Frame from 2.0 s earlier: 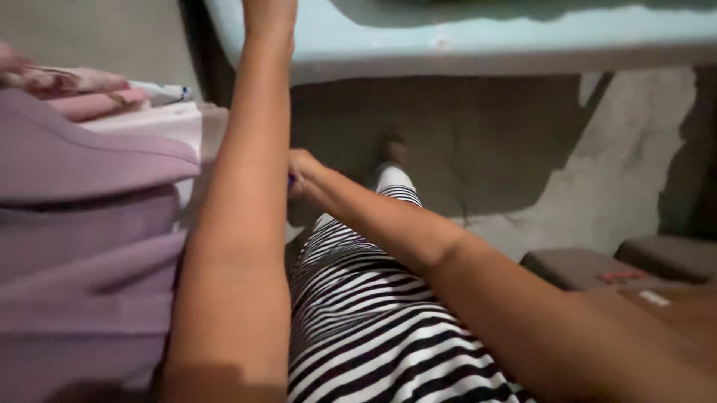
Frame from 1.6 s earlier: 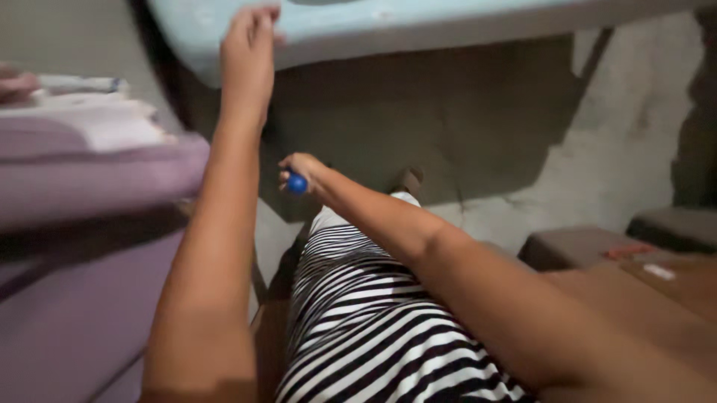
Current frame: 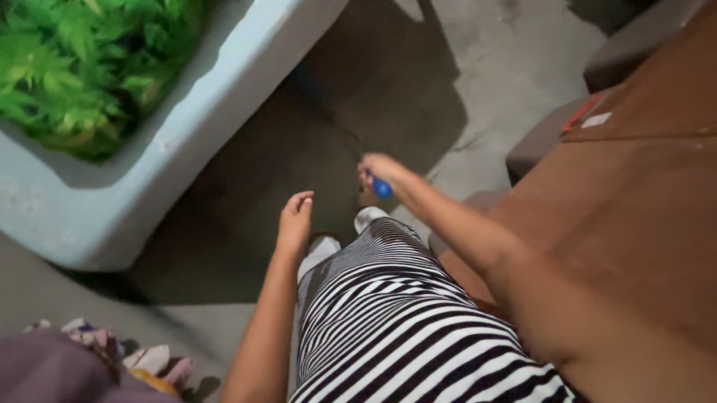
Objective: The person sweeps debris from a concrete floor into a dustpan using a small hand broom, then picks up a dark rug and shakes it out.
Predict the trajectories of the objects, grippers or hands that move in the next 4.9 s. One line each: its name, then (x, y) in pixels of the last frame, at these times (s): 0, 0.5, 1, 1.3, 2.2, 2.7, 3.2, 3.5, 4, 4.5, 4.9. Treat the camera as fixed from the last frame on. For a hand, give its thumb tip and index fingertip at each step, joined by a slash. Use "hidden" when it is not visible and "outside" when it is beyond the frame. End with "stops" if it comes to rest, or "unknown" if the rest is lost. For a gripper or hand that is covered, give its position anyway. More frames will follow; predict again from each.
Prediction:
blue broom with metal handle: (345, 134) (376, 119) (351, 144) (376, 122) (407, 197) (380, 123) (407, 182) (370, 92) (371, 74) outside (424, 6)
left hand: (309, 199)/(312, 193) (322, 176)/(325, 171) (328, 159)/(331, 156) (338, 143)/(341, 133) (360, 117)/(365, 114) (351, 106)/(356, 107) (353, 103)/(357, 103) (337, 82)/(342, 82) (360, 63)/(363, 64) outside outside
right hand: (359, 168)/(363, 171) (386, 127)/(388, 129) (368, 167)/(372, 169) (387, 128)/(388, 131) (373, 192)/(382, 193) (364, 137)/(364, 140) (378, 174)/(379, 177) (356, 104)/(356, 108) (368, 97)/(375, 96) outside (434, 33)/(435, 34)

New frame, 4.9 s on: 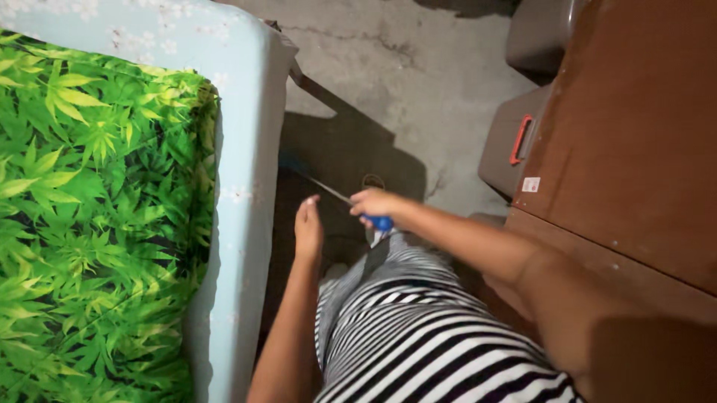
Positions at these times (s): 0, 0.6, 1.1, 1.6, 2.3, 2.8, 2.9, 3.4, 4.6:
blue broom with metal handle: (329, 191) (318, 140) (361, 145) (444, 109) (347, 34) outside outside outside outside
left hand: (309, 200)/(317, 196) (327, 186)/(335, 183) (353, 158)/(359, 157) (406, 132)/(405, 133) (340, 49)/(342, 49) (323, 22)/(324, 23) (318, 20)/(320, 22) outside outside
right hand: (350, 207)/(351, 207) (350, 179)/(341, 163) (381, 171)/(385, 171) (464, 153)/(463, 143) (368, 66)/(371, 61) (370, 31)/(373, 31) (358, 15)/(364, 14) outside outside

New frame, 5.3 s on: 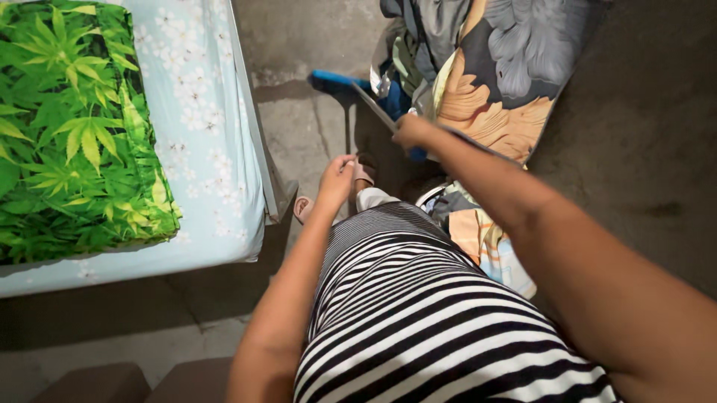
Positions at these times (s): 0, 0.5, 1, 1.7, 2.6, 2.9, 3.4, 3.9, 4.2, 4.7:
blue broom with metal handle: (378, 110) (392, 142) (315, 117) (349, 39) (322, 36) (288, 57) outside outside outside outside
left hand: (350, 163)/(352, 157) (354, 156)/(357, 152) (327, 151)/(320, 141) (318, 86)/(319, 78) (303, 80)/(302, 74) (297, 74)/(295, 67) (332, 20)/(322, 10) (318, 24)/(310, 17) (315, 14)/(303, 7) outside
right hand: (393, 142)/(397, 134) (424, 157)/(424, 159) (342, 154)/(338, 144) (367, 81)/(369, 79) (344, 71)/(343, 67) (313, 71)/(315, 72) (369, 28)/(362, 24) (346, 26)/(337, 29) (381, 7)/(375, 7) outside

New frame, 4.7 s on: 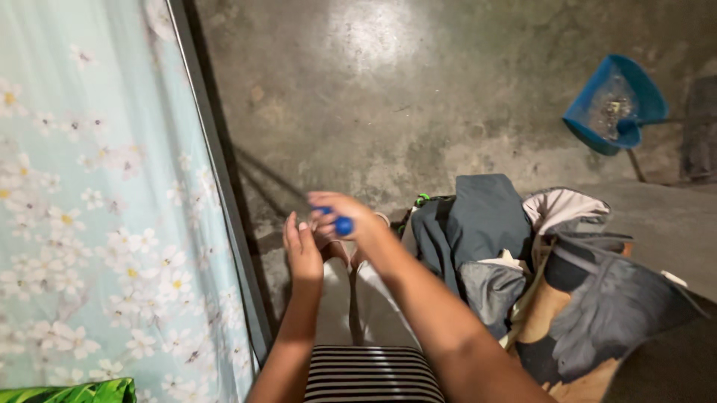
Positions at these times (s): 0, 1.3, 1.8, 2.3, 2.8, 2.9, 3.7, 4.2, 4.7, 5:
blue broom with metal handle: (282, 185) (437, 194) (381, 246) (299, 222) (367, 171) (362, 163) (359, 61) (316, 70) (400, 59) (336, 29)
left hand: (302, 228)/(294, 215) (348, 235)/(344, 220) (342, 231)/(338, 215) (332, 230)/(325, 218) (324, 217)/(326, 207) (319, 211)/(320, 199) (356, 118)/(347, 106) (353, 109)/(353, 95) (354, 89)/(343, 75) (333, 34)/(318, 21)
right hand: (320, 200)/(315, 196) (438, 289)/(446, 259) (424, 301)/(417, 283) (342, 309)/(335, 282) (393, 245)/(389, 228) (382, 254)/(382, 228) (416, 121)/(406, 117) (380, 143)/(369, 138) (450, 121)/(438, 116) (403, 102)/(391, 93)

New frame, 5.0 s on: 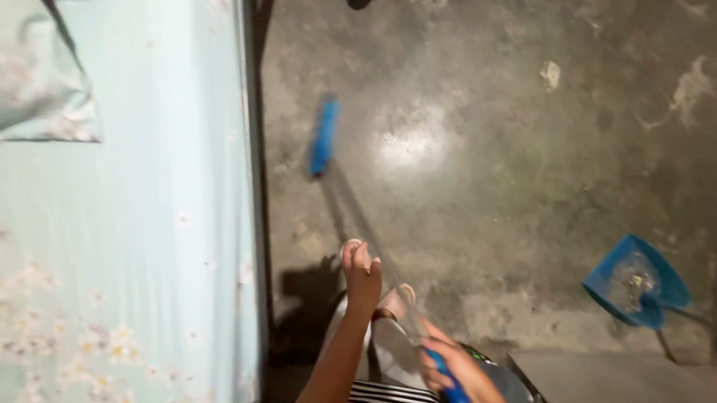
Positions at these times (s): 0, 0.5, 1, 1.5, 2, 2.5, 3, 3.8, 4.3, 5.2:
blue broom with metal handle: (379, 256) (327, 185) (422, 214) (314, 117) (577, 167) (570, 118) (619, 143) (653, 258) (450, 298) (642, 226)
left hand: (376, 260)/(365, 243) (362, 220)/(359, 207) (379, 213)/(378, 199) (347, 175)/(343, 159) (512, 108)/(512, 92) (547, 74)/(555, 64) (601, 97)/(603, 98) (644, 211)/(637, 216) (658, 219)/(646, 228) outside/(707, 168)
right hand: (426, 341)/(418, 316) (372, 225)/(361, 223) (457, 300)/(451, 277) (348, 147)/(348, 154) (586, 216)/(586, 215) (542, 175)/(548, 171) (552, 170)/(565, 183) (578, 260)/(571, 264) (440, 261)/(426, 256) (618, 212)/(614, 206)

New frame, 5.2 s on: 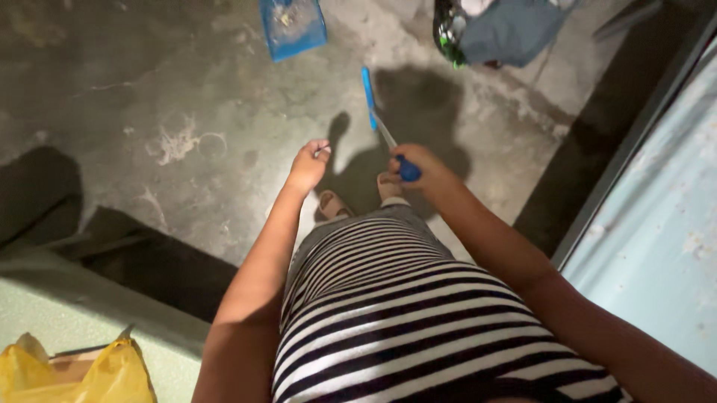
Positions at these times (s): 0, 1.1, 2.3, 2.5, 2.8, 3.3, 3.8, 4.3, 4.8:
blue broom with metal handle: (385, 134) outside outside outside outside outside outside outside outside
left hand: (326, 149)/(326, 142) (79, 10)/(78, 5) outside outside outside outside outside outside outside
right hand: (394, 151)/(394, 156) (18, 4)/outside outside outside outside outside outside outside outside

